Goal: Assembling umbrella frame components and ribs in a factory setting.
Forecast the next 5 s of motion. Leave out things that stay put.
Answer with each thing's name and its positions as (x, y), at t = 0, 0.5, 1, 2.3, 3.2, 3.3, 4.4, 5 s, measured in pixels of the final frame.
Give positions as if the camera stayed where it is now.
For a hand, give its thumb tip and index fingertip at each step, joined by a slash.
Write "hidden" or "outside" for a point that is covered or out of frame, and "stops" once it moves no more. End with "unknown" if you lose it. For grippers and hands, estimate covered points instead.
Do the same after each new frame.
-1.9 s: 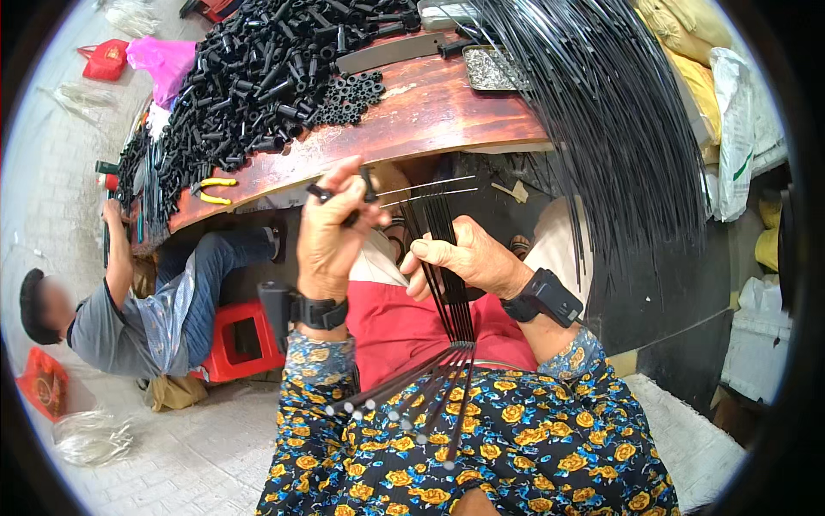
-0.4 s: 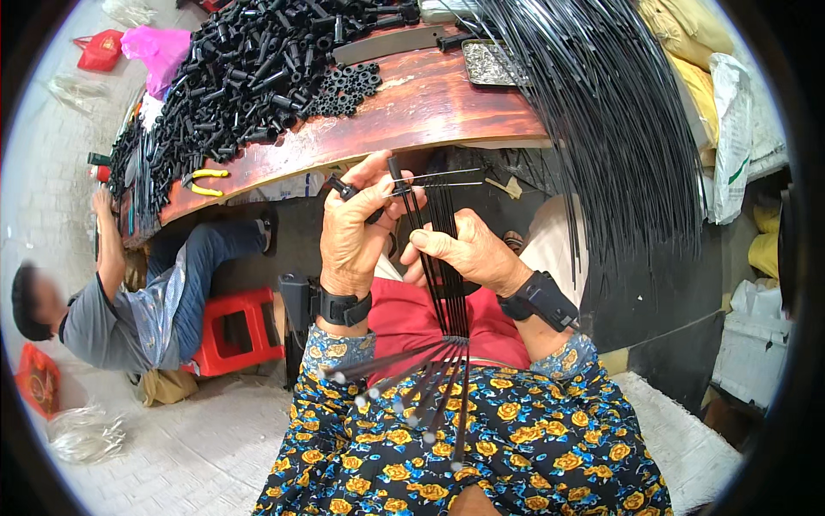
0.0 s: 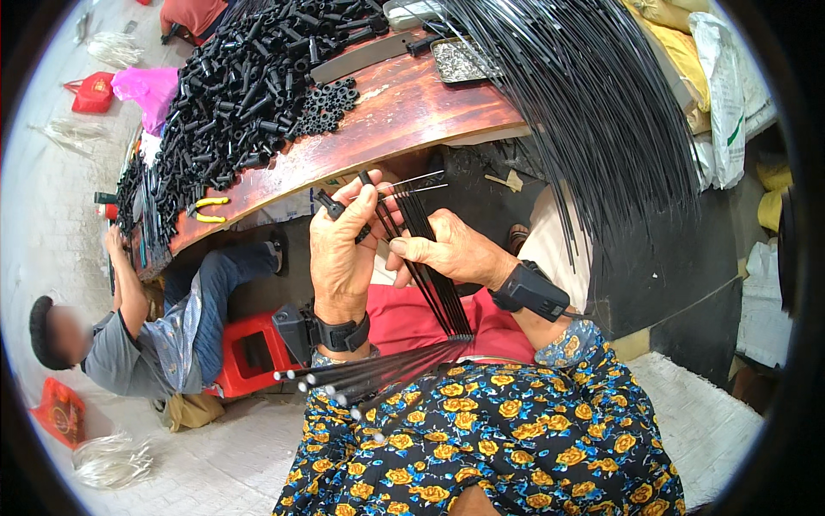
black plastic runner sleeve: (339, 213) (340, 219) (345, 230) (348, 235) (347, 236) (345, 237) (359, 228) (347, 152)
slim black plastic notched hub: (369, 186) (364, 188) (369, 191) (373, 194) (375, 201) (373, 201) (396, 185) (391, 185)
left hand: (366, 194)/(373, 177) (358, 194)/(364, 180) (361, 199)/(361, 191) (349, 205)/(369, 197) (352, 208)/(359, 183) (350, 211)/(357, 183) (382, 217)/(378, 177) (330, 139)/(349, 121)
right hand: (397, 240)/(395, 262) (396, 215)/(408, 226) (391, 223)/(405, 236) (396, 214)/(402, 234) (391, 223)/(391, 236) (393, 218)/(398, 235) (407, 210)/(390, 185) (403, 210)/(394, 200)

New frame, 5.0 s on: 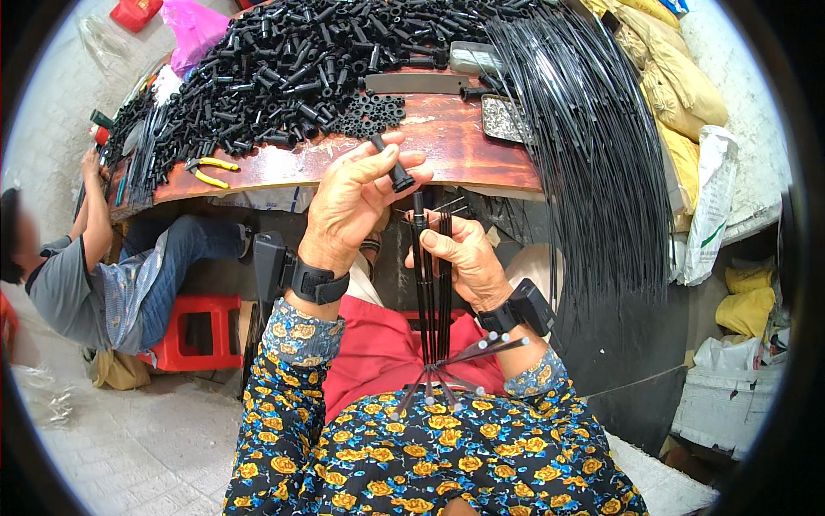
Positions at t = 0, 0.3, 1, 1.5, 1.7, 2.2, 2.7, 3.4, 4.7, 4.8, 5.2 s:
black plastic runner sleeve: (392, 165) (411, 171) (404, 175) (401, 178) (403, 182) (404, 189) (402, 190) (409, 187) (403, 195) stops
slim black plastic notched hub: (419, 209) (419, 212) (412, 218) (412, 221) (415, 223) (411, 225) hidden hidden hidden hidden hidden
left hand: (385, 148)/(401, 138) (412, 162)/(420, 148) (413, 181)/(417, 173) (400, 184)/(412, 155) (396, 185)/(410, 151) (399, 199)/(416, 156) (408, 235)/(418, 164) (417, 231)/(425, 159) (414, 231)/(416, 158) stops
right hand: (424, 235)/(416, 224) (425, 235)/(415, 225) (419, 238)/(409, 234) (420, 236)/(410, 232) (421, 237)/(411, 231) (419, 238)/(410, 235) (422, 234)/(409, 229) (428, 231)/(414, 228) (418, 238)/(405, 239) stops

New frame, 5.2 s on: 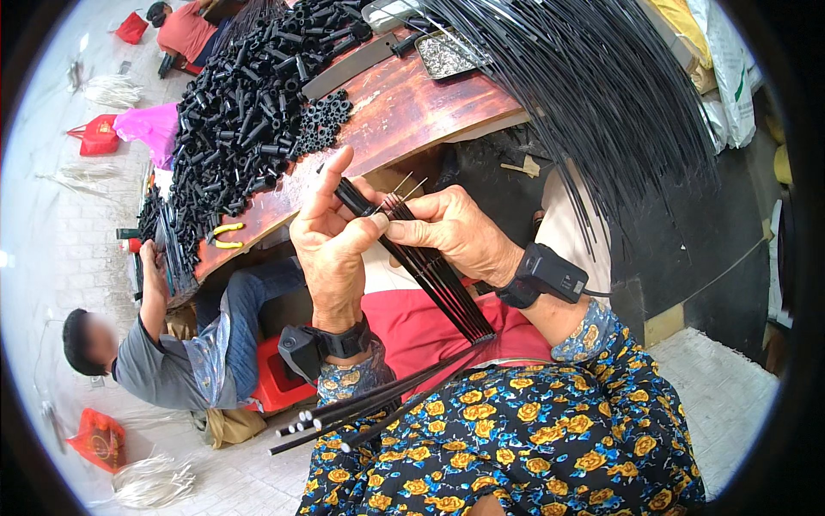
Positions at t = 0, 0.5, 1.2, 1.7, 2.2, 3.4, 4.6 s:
bundle of black umbrella ribs: (447, 290) (446, 292) (444, 291) (439, 295) (435, 296) (399, 261) (401, 257)
black plastic runner sleeve: (352, 197) (356, 197) (364, 193) (371, 192) (349, 204) (332, 172) (334, 173)
left hand: (381, 220)/(348, 151) (383, 228)/(338, 146) (381, 235)/(334, 164) (380, 235)/(344, 164) (368, 253)/(313, 184) (352, 197)/(342, 184) (337, 201)/(344, 188)
right hand: (391, 231)/(384, 239) (394, 229)/(383, 231) (402, 232)/(383, 221) (404, 228)/(394, 228) (393, 237)/(373, 235) (360, 211)/(348, 182) (380, 210)/(386, 229)

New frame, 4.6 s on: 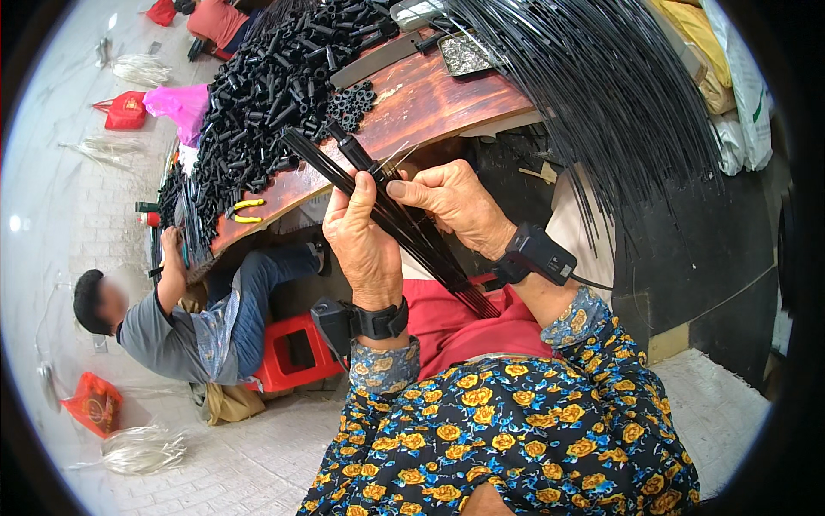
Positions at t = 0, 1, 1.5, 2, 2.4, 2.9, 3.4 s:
bundle of black umbrella ribs: (410, 235) (409, 235) (389, 260) (389, 243) (392, 245) (399, 246) (402, 246)
black plastic runner sleeve: (355, 152) (349, 154) (324, 179) (325, 169) (330, 171) (333, 169) (338, 165)
left hand: (355, 178)/(363, 167) (346, 168)/(364, 168) (338, 195)/(355, 187) (322, 183)/(342, 174) (325, 188)/(351, 177) (335, 183)/(357, 177) (343, 181)/(359, 178)
right hand: (394, 188)/(399, 208) (381, 189)/(394, 207) (361, 221)/(382, 239) (360, 212)/(363, 201) (363, 214)/(367, 207) (362, 207)/(390, 223) (371, 203)/(391, 217)

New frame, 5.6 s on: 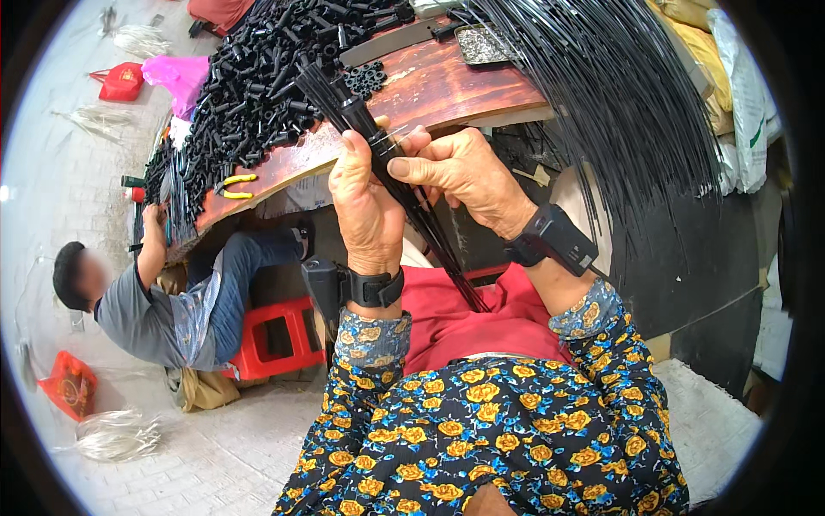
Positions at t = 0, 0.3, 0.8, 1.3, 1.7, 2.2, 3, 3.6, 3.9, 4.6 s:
bundle of black umbrella ribs: (412, 206) (409, 203) (400, 196) (397, 193) (400, 191) (403, 193) stops
left hand: (339, 136)/(380, 122) (345, 135)/(383, 123) (343, 129)/(376, 116) (348, 124)/(375, 122) stops
right hand: (395, 162)/(403, 179) (393, 158)/(394, 167) (389, 151)/(389, 156) (383, 141)/(391, 162) (383, 147)/(389, 161) (390, 142)/(399, 161) (393, 142)/(402, 162) (393, 148)/(399, 162) (393, 161)/(397, 161) (387, 170)/(391, 163)

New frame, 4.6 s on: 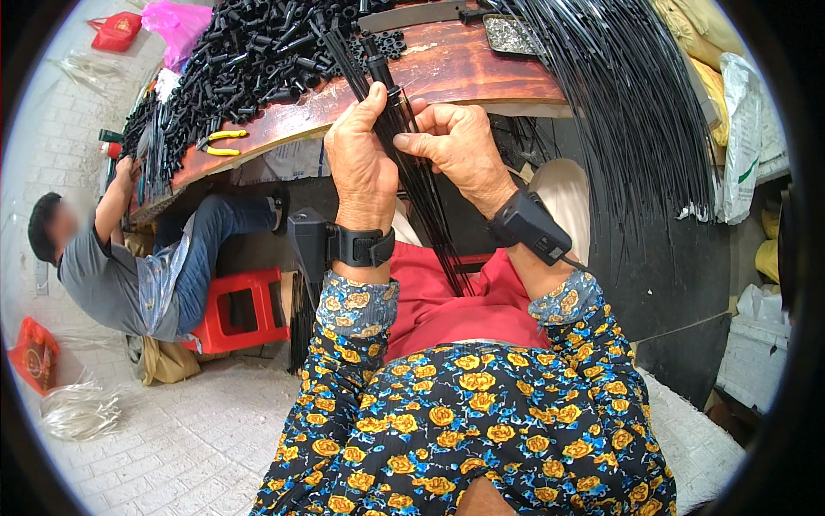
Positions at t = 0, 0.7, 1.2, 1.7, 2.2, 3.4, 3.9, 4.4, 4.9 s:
right hand: (398, 144)/(403, 138) (401, 138)/(406, 142) (405, 136)/(416, 142) (395, 135)/(410, 135) (401, 132)/(413, 137) (397, 130)/(404, 136) (394, 127)/(401, 138) (400, 131)/(401, 138) (396, 136)/(397, 135)

